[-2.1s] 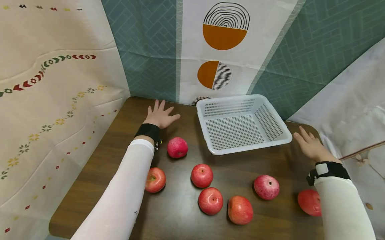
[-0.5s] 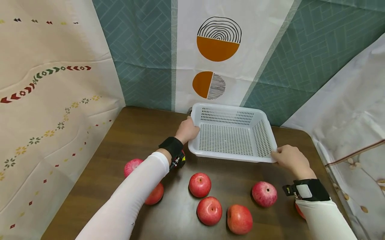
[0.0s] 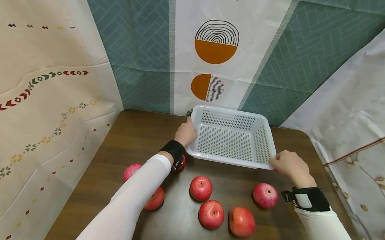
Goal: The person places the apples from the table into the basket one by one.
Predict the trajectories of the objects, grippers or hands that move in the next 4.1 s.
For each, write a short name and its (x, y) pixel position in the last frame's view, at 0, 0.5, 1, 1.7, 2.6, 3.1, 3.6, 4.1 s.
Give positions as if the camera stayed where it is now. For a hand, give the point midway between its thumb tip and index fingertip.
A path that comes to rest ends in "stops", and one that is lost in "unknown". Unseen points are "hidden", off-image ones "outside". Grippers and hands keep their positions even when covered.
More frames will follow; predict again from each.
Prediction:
red apple: (307, 209) (307, 209) (307, 209) (307, 209) (306, 202) (309, 186) (292, 147) (266, 133)
right hand: (273, 165) (271, 162) (281, 157) (302, 198) (296, 203) (300, 186) (283, 149) (258, 135)

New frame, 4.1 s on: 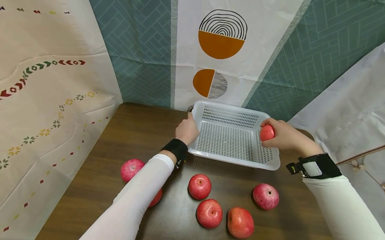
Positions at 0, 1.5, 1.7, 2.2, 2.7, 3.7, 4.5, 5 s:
red apple: (269, 134) (253, 134) (252, 135) (248, 136) stops
right hand: (260, 136) (246, 135) (245, 136) (242, 137) (242, 136) (242, 134) (245, 136) (250, 142)

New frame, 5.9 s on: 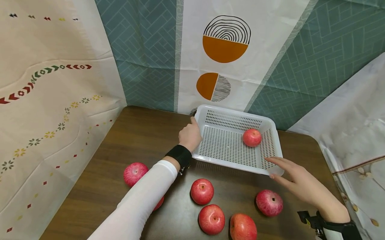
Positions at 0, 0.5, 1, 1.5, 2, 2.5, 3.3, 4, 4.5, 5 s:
pink streaked apple: (269, 203) (269, 203) (269, 203) (269, 203) (269, 203) (268, 203) (267, 202) (267, 202) (268, 199) (262, 195)
right hand: (266, 169) (267, 186) (266, 195) (260, 201) (257, 203) (256, 203) (256, 206) (257, 202) (257, 201) (250, 197)

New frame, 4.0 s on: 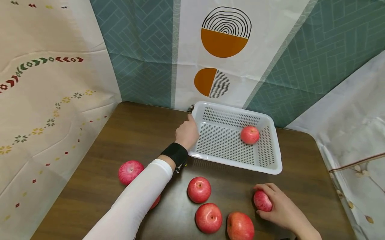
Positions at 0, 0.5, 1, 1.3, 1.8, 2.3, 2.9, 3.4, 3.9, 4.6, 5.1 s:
pink streaked apple: (265, 201) (265, 198) (260, 194) (258, 190) (257, 185) (259, 179) (262, 163) (257, 149) (253, 151) (250, 152) (249, 154)
right hand: (254, 201) (255, 200) (248, 197) (246, 193) (245, 189) (248, 183) (251, 161) (248, 147) (243, 151) (240, 155) (239, 157)

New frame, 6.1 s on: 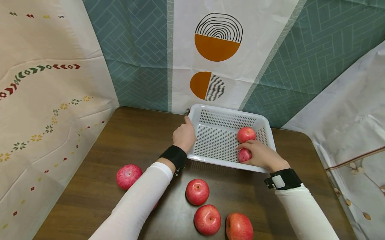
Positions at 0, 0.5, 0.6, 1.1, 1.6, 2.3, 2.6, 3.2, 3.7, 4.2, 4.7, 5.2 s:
left hand: (186, 123) (186, 123) (186, 123) (186, 123) (186, 123) (187, 123) (189, 122) (160, 121) (138, 151) (132, 175) (134, 182) (136, 181)
right hand: (237, 157) (245, 145) (249, 141) (268, 135) (264, 141) stops

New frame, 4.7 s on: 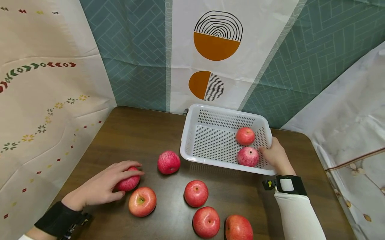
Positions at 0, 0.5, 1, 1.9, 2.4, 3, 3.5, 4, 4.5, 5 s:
pink streaked apple: (128, 178) (126, 179) (125, 178) (125, 170) (136, 157) (158, 148) (183, 142) (208, 138) (225, 134) (231, 135)
left hand: (131, 183) (134, 182) (134, 181) (134, 168) (145, 156) (167, 149) (191, 143) (214, 143) (230, 138) (237, 136)

